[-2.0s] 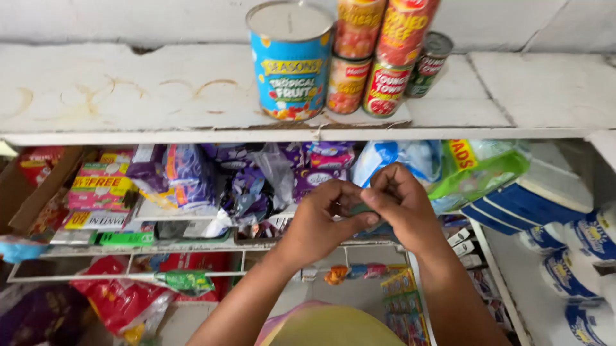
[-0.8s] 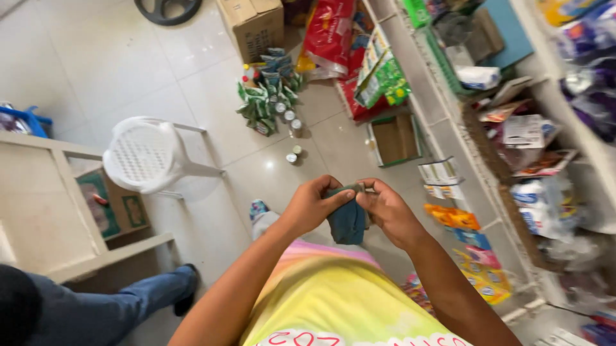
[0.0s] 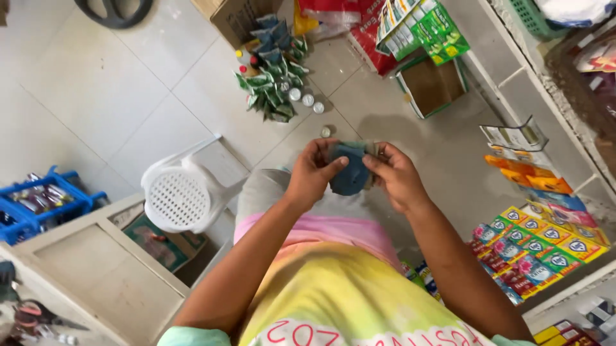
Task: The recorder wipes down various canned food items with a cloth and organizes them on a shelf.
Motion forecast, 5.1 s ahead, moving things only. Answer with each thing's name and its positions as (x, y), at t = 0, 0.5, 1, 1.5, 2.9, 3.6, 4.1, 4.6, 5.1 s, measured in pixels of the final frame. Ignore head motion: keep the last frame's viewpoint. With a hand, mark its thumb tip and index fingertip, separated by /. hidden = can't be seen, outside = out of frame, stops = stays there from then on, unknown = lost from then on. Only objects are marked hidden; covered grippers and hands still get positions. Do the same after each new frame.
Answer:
blue-green cloth: (350, 168) (316, 92) (297, 91) (309, 97) (283, 113) (270, 124) (260, 136) (267, 138) (290, 144)
Young's Town sardine can: (335, 137) (335, 137) (335, 137) (335, 137) (333, 130) (316, 122) (292, 122) (280, 113) (259, 95)
white plastic stool: (180, 199) (223, 179) (263, 159) (236, 177) (255, 150) hidden hidden hidden hidden
left hand: (344, 160)/(336, 142) (321, 92)/(314, 89) (302, 84)/(301, 80) (316, 91)/(314, 87) (280, 114)/(284, 109) (265, 124)/(271, 118) (257, 133)/(265, 130) (253, 128)/(265, 117) (227, 79)/(254, 85)
right hand: (369, 155)/(367, 149) (335, 118)/(329, 119) (268, 158)/(274, 156) (235, 165)/(244, 154) (324, 126)/(337, 129) (300, 119)/(314, 126) (274, 125)/(289, 118) (268, 138)/(284, 135) (290, 151)/(300, 152)

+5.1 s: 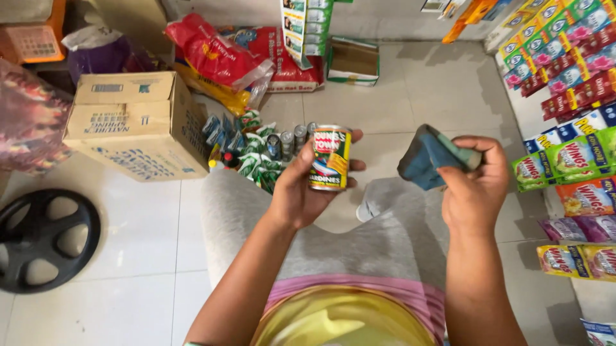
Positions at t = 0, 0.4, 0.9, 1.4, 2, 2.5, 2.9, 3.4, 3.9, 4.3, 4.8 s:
blue-green cloth: (433, 159) (415, 144) (348, 161) (401, 173) (388, 162) (384, 180) (394, 190) (383, 205) (393, 178) (407, 142) (392, 196)
Young's Town sardine can: (329, 158) (296, 148) (331, 138) (377, 156) (370, 122) (369, 152) (382, 173) (371, 155) (388, 58) (380, 66) (375, 132)
left hand: (306, 148)/(339, 128) (273, 125)/(298, 118) (315, 134)/(339, 124) (354, 140)/(376, 135) (365, 108)/(377, 95) (348, 132)/(371, 128) (357, 163)/(381, 166) (368, 184)/(378, 185) (376, 168)/(389, 155) (365, 126)/(391, 140) (363, 126)/(392, 137)
right hand: (443, 166)/(466, 144) (427, 151)/(444, 132) (382, 192)/(371, 148) (399, 180)/(411, 163) (400, 181)/(395, 151) (376, 187)/(397, 168) (389, 165)/(395, 156) (396, 204)/(399, 174) (420, 166)/(418, 151) (437, 141)/(433, 126) (422, 167)/(414, 149)

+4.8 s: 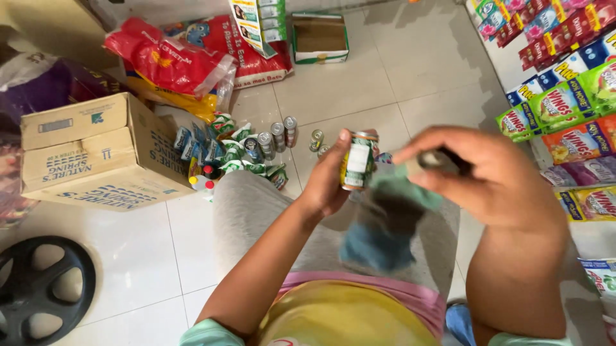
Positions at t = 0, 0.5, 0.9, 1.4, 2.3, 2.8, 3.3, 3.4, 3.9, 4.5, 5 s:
blue-green cloth: (390, 216) (368, 172) (404, 174) (391, 171) (375, 209) (385, 204) (392, 195) (377, 213) (371, 208) (368, 210) (368, 204)
Young's Town sardine can: (359, 161) (364, 151) (395, 144) (372, 167) (369, 167) (369, 170) (377, 176) (368, 170) (364, 174) (359, 174) (363, 171)
left hand: (342, 132)/(374, 135) (336, 138)/(375, 143) (373, 125)/(392, 115) (351, 142)/(380, 140) (344, 137)/(372, 134) (355, 147)/(377, 137) (367, 158)/(391, 158) (351, 147)/(375, 144) (337, 142)/(372, 148) (333, 142)/(362, 142) (335, 143)/(372, 146)
right hand: (417, 178)/(404, 160) (353, 212)/(364, 174) (393, 182)/(417, 162) (386, 174)/(394, 161) (383, 214)/(387, 202) (379, 209)/(400, 185) (396, 201)/(416, 191) (374, 218)/(386, 199) (370, 211)/(384, 201) (366, 211)/(377, 197) (369, 211)/(382, 201)

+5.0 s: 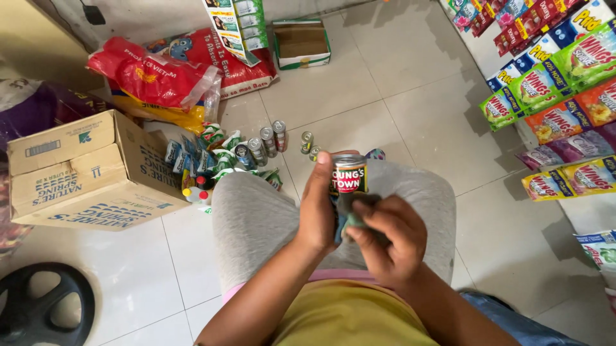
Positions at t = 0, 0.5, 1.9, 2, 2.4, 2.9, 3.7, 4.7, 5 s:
blue-green cloth: (353, 215) (383, 217) (364, 216) (378, 206) (362, 215) (365, 206) (364, 213) (375, 203) (385, 198)
Young's Town sardine can: (347, 183) (369, 197) (361, 180) (365, 181) (352, 185) (355, 182) (349, 179) (362, 183) (362, 192)
left hand: (317, 156)/(354, 157) (345, 171)/(381, 190) (332, 161)/(356, 149) (336, 161)/(366, 152) (323, 161)/(351, 156) (334, 166)/(362, 167) (326, 160)/(359, 162) (343, 174)/(369, 167) (341, 170)/(373, 168)
right hand: (354, 222)/(366, 211) (382, 222)/(398, 215) (358, 227)/(369, 211) (366, 214)/(377, 199) (359, 217)/(369, 200) (363, 210)/(377, 199) (355, 222)/(369, 206) (374, 209)/(388, 196) (373, 208)/(387, 190)

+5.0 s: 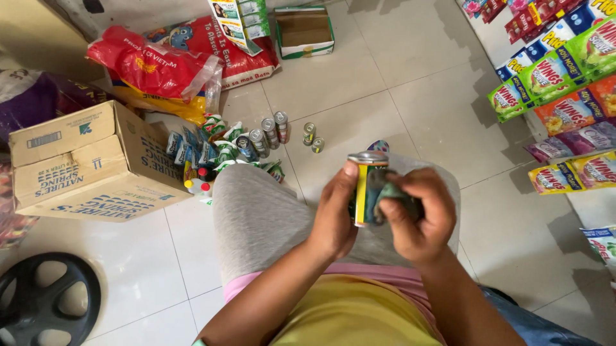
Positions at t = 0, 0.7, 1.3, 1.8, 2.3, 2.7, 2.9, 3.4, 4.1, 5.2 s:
blue-green cloth: (391, 195) (411, 182) (398, 181) (395, 192) (386, 209) (371, 216) (382, 209) (371, 209) (280, 185) (214, 131)
Young's Town sardine can: (367, 188) (383, 200) (372, 189) (371, 190) (366, 184) (362, 183) (364, 183) (355, 190) (252, 168) (191, 118)
left hand: (346, 165)/(379, 164) (376, 178)/(388, 161) (350, 168)/(377, 164) (345, 167)/(377, 168) (344, 170)/(369, 165) (343, 168)/(366, 155) (345, 167)/(367, 153) (329, 168)/(359, 158) (242, 171)/(262, 142) (178, 121)/(199, 104)
right hand: (378, 205)/(394, 186) (408, 191)/(419, 176) (392, 184)/(404, 171) (382, 195)/(397, 180) (377, 215)/(388, 197) (367, 216)/(380, 202) (374, 214)/(385, 196) (364, 211)/(377, 195) (339, 132)/(333, 132) (266, 208)/(265, 206)

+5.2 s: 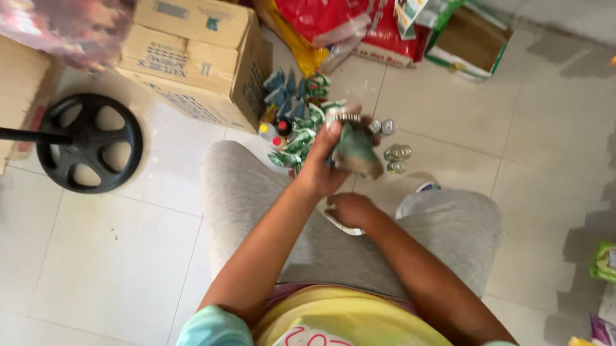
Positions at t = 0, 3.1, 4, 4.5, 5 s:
blue-green cloth: (354, 152) hidden hidden hidden (258, 190)
Young's Town sardine can: (342, 125) hidden hidden hidden (236, 191)
white plastic stool: (345, 225) (361, 227) stops
black stand fan with round base: (90, 143) (98, 146) (93, 146) (87, 140) (80, 133)
left hand: (332, 127)/(355, 109) outside outside unknown

